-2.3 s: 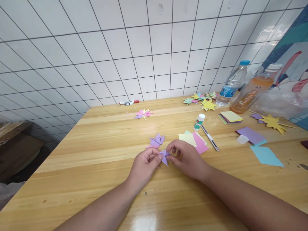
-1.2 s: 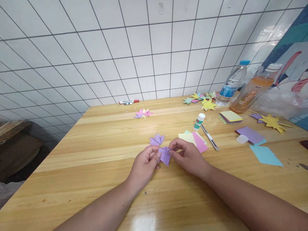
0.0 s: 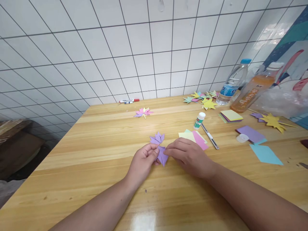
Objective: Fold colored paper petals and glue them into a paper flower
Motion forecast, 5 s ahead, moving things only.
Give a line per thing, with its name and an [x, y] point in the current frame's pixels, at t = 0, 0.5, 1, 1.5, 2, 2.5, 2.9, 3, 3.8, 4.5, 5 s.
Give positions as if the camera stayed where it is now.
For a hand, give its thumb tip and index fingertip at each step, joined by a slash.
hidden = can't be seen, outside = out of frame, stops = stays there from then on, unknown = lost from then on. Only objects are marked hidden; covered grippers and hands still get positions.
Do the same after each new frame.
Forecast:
purple folded paper petal: [163, 156] [161, 154] [163, 155] [163, 153] [163, 157] [161, 158] [163, 158] [162, 157] [166, 160] [167, 164] [168, 162]
left hand: [162, 149]/[163, 149] [161, 148]/[160, 150] [162, 149]/[162, 149] [161, 148]/[161, 146] [162, 149]/[162, 150] [162, 148]/[161, 151] [163, 150]/[161, 154] [163, 150]/[161, 154] [166, 154]/[161, 156] [168, 157]/[165, 159] [170, 157]/[165, 157]
right hand: [172, 153]/[164, 155] [174, 152]/[164, 152] [170, 154]/[163, 149] [173, 151]/[170, 153] [170, 153]/[164, 154] [170, 156]/[166, 159] [166, 165]/[164, 153] [167, 162]/[164, 153] [171, 154]/[166, 155] [166, 157]/[168, 159] [167, 155]/[168, 158]

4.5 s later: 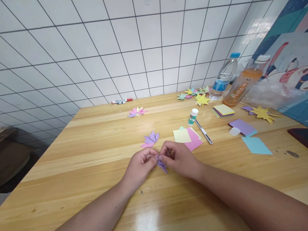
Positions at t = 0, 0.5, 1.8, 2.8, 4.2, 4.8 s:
purple folded paper petal: [161, 164] [163, 161] [160, 159] [156, 154] [155, 156] [155, 159]
left hand: [162, 156]/[159, 159] [164, 157]/[159, 157] [157, 152]/[155, 143] [155, 148]/[155, 148] [155, 149]/[157, 153] [157, 150]/[157, 156]
right hand: [160, 156]/[163, 158] [162, 155]/[162, 158] [167, 152]/[156, 152] [168, 150]/[159, 148] [165, 151]/[160, 153] [161, 156]/[157, 156]

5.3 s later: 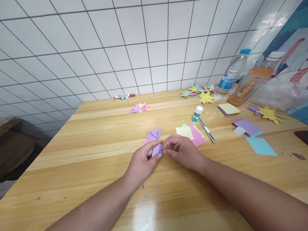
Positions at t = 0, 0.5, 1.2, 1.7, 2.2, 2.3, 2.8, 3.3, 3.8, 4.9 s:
purple folded paper petal: [157, 150] [156, 147] [156, 149] [156, 150] [157, 149] [157, 149] [157, 148] [157, 149] [163, 149] [162, 146]
left hand: [165, 154]/[163, 142] [162, 151]/[159, 136] [164, 152]/[160, 137] [164, 153]/[160, 136] [164, 151]/[157, 133] [164, 152]/[156, 134] [167, 152]/[158, 135] [165, 152]/[154, 133] [160, 150]/[152, 132] [157, 150]/[151, 132]
right hand: [164, 151]/[163, 151] [165, 151]/[158, 151] [163, 152]/[159, 152] [163, 154]/[159, 154] [165, 143]/[161, 145] [163, 148]/[163, 149] [164, 149]/[165, 150] [165, 150]/[164, 152] [164, 152]/[168, 155] [163, 146]/[166, 150]

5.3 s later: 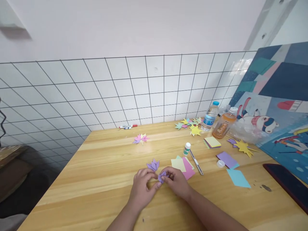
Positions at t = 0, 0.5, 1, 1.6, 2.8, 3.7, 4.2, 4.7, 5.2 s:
purple folded paper petal: [162, 176] [162, 183] [159, 182] [163, 168] stops
partly assembled purple and pink paper flower: [153, 166] [153, 166] [153, 166] [155, 168] [166, 190] stops
white and green glue stick: [187, 149] [187, 149] [187, 149] [187, 149] [179, 188] [176, 185] [176, 183] [176, 188] [175, 185]
left hand: [159, 182]/[159, 179] [158, 185]/[159, 186] [156, 182]/[157, 185] [152, 176]/[153, 165] [167, 217]/[170, 197] [171, 216]/[173, 198] [170, 217]/[173, 198] [170, 217]/[172, 201] [171, 217]/[172, 204]
right hand: [162, 177]/[160, 177] [162, 179]/[161, 181] [159, 186]/[161, 186] [175, 170]/[178, 159] [176, 187]/[177, 187] [171, 182]/[174, 187] [171, 180]/[173, 180] [171, 184]/[174, 188] [170, 181]/[173, 186]

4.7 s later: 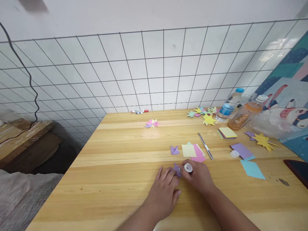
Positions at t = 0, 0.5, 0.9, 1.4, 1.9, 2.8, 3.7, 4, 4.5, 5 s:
purple folded paper petal: [175, 150] [175, 150] [175, 150] [175, 150] [175, 150] [175, 150] [175, 150] [173, 153] [183, 165] [179, 169]
white and green glue stick: [186, 169] [185, 166] [192, 160] [186, 172] [203, 150] [198, 135] stops
left hand: [180, 191]/[182, 179] [180, 191]/[182, 181] [180, 191]/[182, 181] [181, 191]/[182, 180] [178, 190]/[182, 180] [178, 188]/[181, 173] [170, 181]/[177, 175] [171, 178]/[177, 175] stops
right hand: [182, 165]/[183, 169] [181, 163]/[183, 167] [189, 156]/[190, 160] [181, 168]/[183, 171] [209, 150]/[205, 151] [197, 139]/[199, 134] [186, 151]/[185, 153] [176, 155]/[178, 154] [187, 166]/[188, 164] [183, 169]/[182, 160]

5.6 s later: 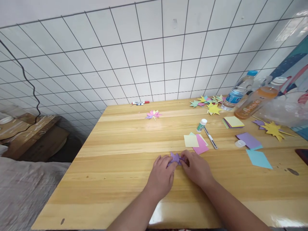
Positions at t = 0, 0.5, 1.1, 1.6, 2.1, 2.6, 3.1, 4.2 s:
purple folded paper petal: [176, 158] [175, 158] [176, 158] [175, 159] [175, 159] [177, 159] [178, 156] [168, 144]
partly assembled purple and pink paper flower: [172, 160] [172, 160] [172, 160] [172, 161] [172, 161] [172, 159] [172, 158] [162, 146]
left hand: [171, 170]/[179, 165] [171, 171]/[179, 163] [172, 171]/[178, 164] [172, 171]/[179, 164] [172, 171]/[179, 164] [172, 174]/[181, 166] [166, 169]/[175, 158] [152, 152]/[153, 151]
right hand: [182, 160]/[182, 160] [182, 159]/[181, 160] [179, 158]/[179, 155] [179, 156]/[180, 159] [178, 156]/[181, 155] [177, 153]/[182, 152] [184, 150]/[183, 151] [201, 149]/[198, 146]

